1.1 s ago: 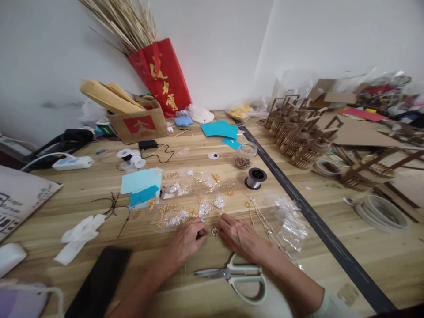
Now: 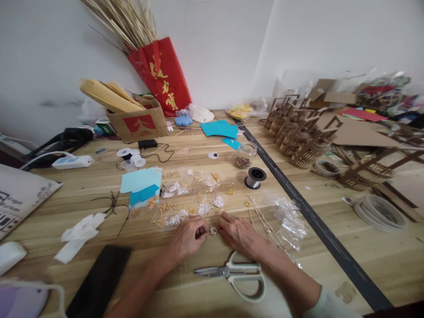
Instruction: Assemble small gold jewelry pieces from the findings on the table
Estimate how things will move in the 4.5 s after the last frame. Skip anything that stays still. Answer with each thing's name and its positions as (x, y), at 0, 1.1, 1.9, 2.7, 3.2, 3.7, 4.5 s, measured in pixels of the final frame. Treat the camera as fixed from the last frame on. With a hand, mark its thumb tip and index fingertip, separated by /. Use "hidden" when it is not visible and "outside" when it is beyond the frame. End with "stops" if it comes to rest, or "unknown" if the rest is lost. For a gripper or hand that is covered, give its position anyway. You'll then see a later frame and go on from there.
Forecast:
gold beaded chain with ring clasp: (213, 231) (209, 233) (207, 230) (204, 238) (208, 234) (208, 233) (207, 231)
left hand: (202, 233)/(206, 238) (204, 233)/(206, 237) (205, 231)/(208, 233) (210, 231)/(204, 227) (211, 239)/(206, 230) (210, 234)/(207, 236) (208, 227)/(205, 231)
right hand: (221, 228)/(220, 231) (211, 235)/(208, 235) (212, 234)/(209, 237) (207, 236)/(206, 236) (211, 236)/(210, 236) (210, 230)/(209, 230) (235, 198)/(234, 201)

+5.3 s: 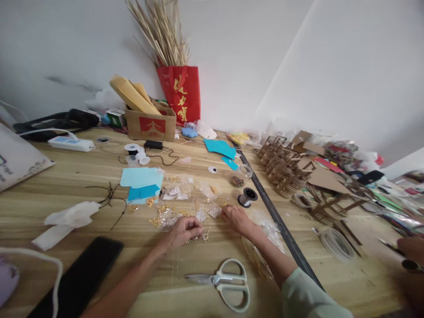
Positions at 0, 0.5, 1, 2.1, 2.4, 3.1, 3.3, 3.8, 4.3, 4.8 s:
right hand: (225, 215)/(224, 217) (234, 203)/(231, 208) (228, 215)/(227, 218) (257, 208)/(255, 209) (252, 207)/(251, 204) (257, 204)/(255, 207) (258, 204)/(257, 207) (258, 205)/(259, 206) (250, 216)/(247, 218) (225, 231)/(218, 223)

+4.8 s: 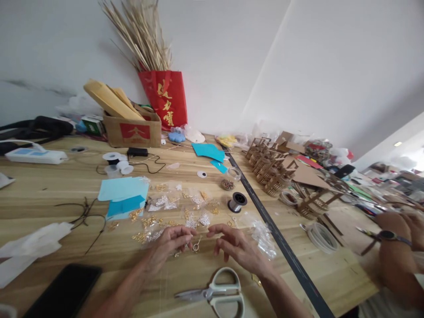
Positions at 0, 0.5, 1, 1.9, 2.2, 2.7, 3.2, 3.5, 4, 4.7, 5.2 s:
left hand: (193, 237)/(193, 241) (196, 244)/(193, 246) (196, 243)/(192, 246) (195, 240)/(192, 244) (194, 240)/(191, 243) (195, 239)/(191, 242) (194, 237)/(193, 242) (192, 230)/(195, 227) (197, 230)/(199, 230) (195, 233)/(200, 231) (197, 236)/(202, 233)
right hand: (216, 241)/(208, 233) (217, 231)/(210, 222) (229, 226)/(227, 218) (201, 239)/(197, 242) (204, 236)/(203, 239) (201, 237)/(202, 242) (197, 238)/(198, 244) (198, 236)/(198, 242) (192, 247)/(186, 248) (188, 254)/(184, 252) (188, 253)/(184, 253)

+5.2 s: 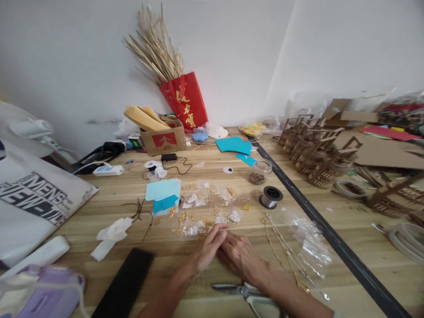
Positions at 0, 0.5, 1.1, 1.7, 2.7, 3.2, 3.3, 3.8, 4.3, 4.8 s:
gold beaded chain with ring clasp: hidden (216, 244) (226, 241) (211, 246) (210, 249) (221, 239) (223, 239) (225, 242) stops
left hand: (225, 233)/(231, 230) (220, 224)/(225, 222) (222, 231)/(219, 245) (198, 257)/(203, 251) (192, 255)/(194, 262) (222, 240)/(224, 240) (223, 237)/(222, 240) (224, 238)/(222, 242) (220, 233)/(218, 237) (222, 233)/(220, 236)
right hand: (220, 248)/(216, 248) (219, 240)/(221, 246) (224, 231)/(226, 236) (223, 242)/(224, 246) (225, 241)/(224, 246) (224, 237)/(224, 242) (224, 236)/(225, 241) (223, 234)/(225, 241) (231, 232)/(226, 225) (227, 233)/(225, 236)

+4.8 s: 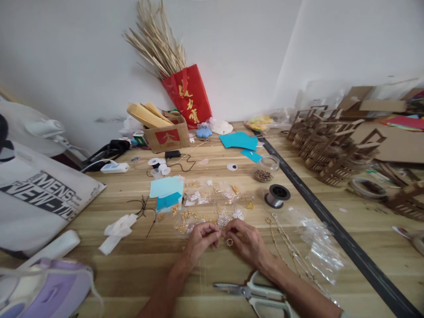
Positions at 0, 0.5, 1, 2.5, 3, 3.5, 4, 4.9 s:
left hand: (224, 234)/(222, 237) (224, 236)/(220, 240) (223, 237)/(221, 240) (222, 245)/(227, 247) (222, 243)/(226, 248) (224, 241)/(227, 244) (229, 240)/(227, 239) (229, 240)/(229, 239)
right hand: (229, 233)/(227, 236) (224, 234)/(222, 240) (232, 232)/(231, 236) (235, 243)/(233, 247) (234, 242)/(233, 247) (234, 239)/(234, 241) stops

